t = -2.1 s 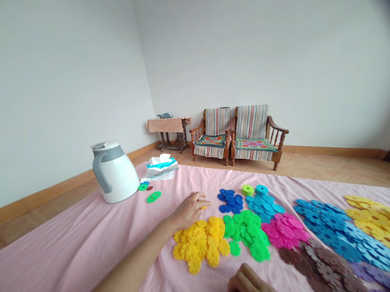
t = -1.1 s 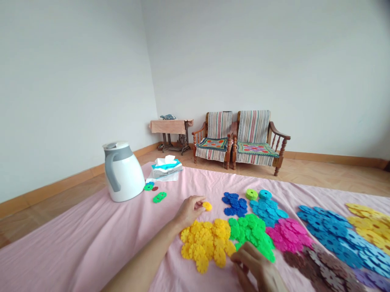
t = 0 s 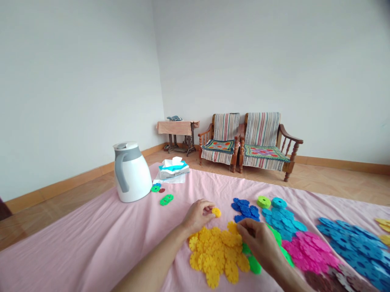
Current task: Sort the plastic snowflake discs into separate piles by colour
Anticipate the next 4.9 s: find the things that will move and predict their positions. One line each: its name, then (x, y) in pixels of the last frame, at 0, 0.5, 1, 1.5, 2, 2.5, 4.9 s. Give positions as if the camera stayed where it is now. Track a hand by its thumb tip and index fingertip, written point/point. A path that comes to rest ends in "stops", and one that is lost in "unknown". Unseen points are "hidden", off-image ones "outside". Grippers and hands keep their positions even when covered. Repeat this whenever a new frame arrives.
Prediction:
left hand: (215, 217)/(216, 209) (211, 207)/(215, 206) (225, 214)/(223, 220) (236, 227)/(229, 224) (238, 223)/(232, 226) (233, 222)/(239, 227) (213, 217)/(217, 207)
right hand: (237, 226)/(239, 236) (236, 226)/(241, 238) (238, 221)/(240, 235) (235, 224)/(237, 236) (233, 225)/(236, 235) (240, 221)/(241, 228) unknown

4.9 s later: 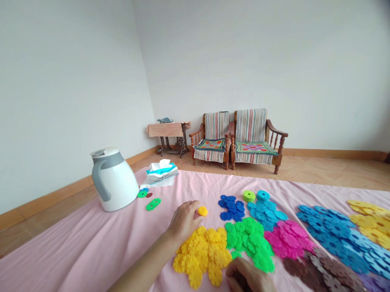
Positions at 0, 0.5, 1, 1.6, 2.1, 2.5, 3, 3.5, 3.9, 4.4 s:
yellow snowflake disc: hidden hidden hidden hidden hidden (219, 235) (213, 223) (203, 210) hidden hidden
left hand: (199, 217)/(202, 207) (196, 217)/(198, 215) (193, 217)/(200, 220) (193, 216)/(199, 216) (194, 217)/(198, 215) (203, 219)/(205, 207) (202, 218)/(205, 210) stops

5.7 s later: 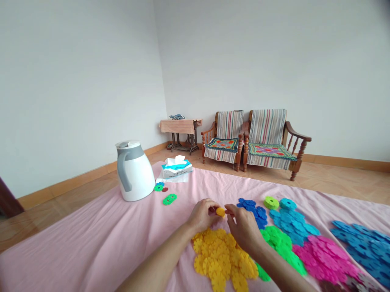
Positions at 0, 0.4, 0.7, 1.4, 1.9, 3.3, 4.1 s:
yellow snowflake disc: hidden hidden (241, 240) (222, 210) hidden hidden hidden
right hand: (232, 218)/(222, 211) (239, 231)/(230, 228) (240, 248)/(230, 241) (230, 209)/(227, 213) (233, 216)/(228, 220) (227, 206)/(225, 210) (234, 218)/(224, 217)

